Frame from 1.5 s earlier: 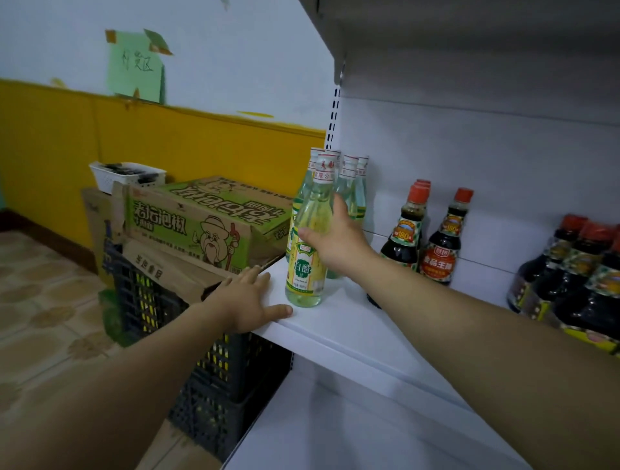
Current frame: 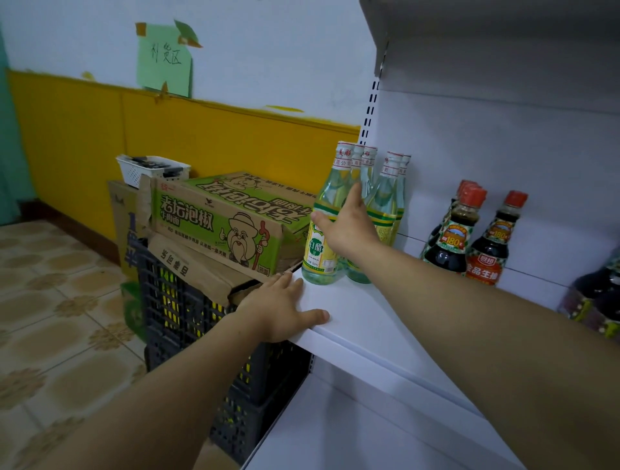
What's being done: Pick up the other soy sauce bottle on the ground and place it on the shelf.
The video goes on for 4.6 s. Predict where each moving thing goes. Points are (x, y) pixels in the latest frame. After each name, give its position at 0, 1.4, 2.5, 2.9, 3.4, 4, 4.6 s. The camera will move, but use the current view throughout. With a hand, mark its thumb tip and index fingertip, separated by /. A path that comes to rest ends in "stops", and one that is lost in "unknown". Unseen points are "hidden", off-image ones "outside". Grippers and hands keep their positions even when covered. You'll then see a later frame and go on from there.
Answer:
left hand: (328, 311)/(302, 271) outside outside outside outside unknown
right hand: (313, 208)/(359, 177) outside/(77, 449) outside outside outside unknown

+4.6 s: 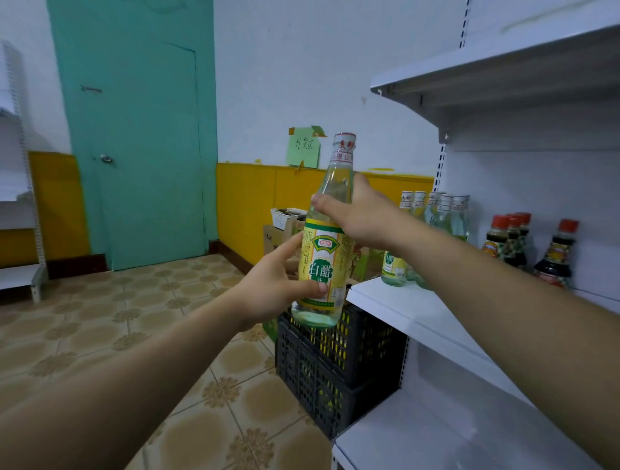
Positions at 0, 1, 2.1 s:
clear vinegar bottle with yellow-green label: (326, 240) (416, 243) (420, 246)
left hand: (325, 290)/(319, 231) (409, 290)/(408, 239) (409, 307)/(398, 287)
right hand: (313, 189)/(333, 178) (407, 223)/(426, 199) (415, 236)/(444, 222)

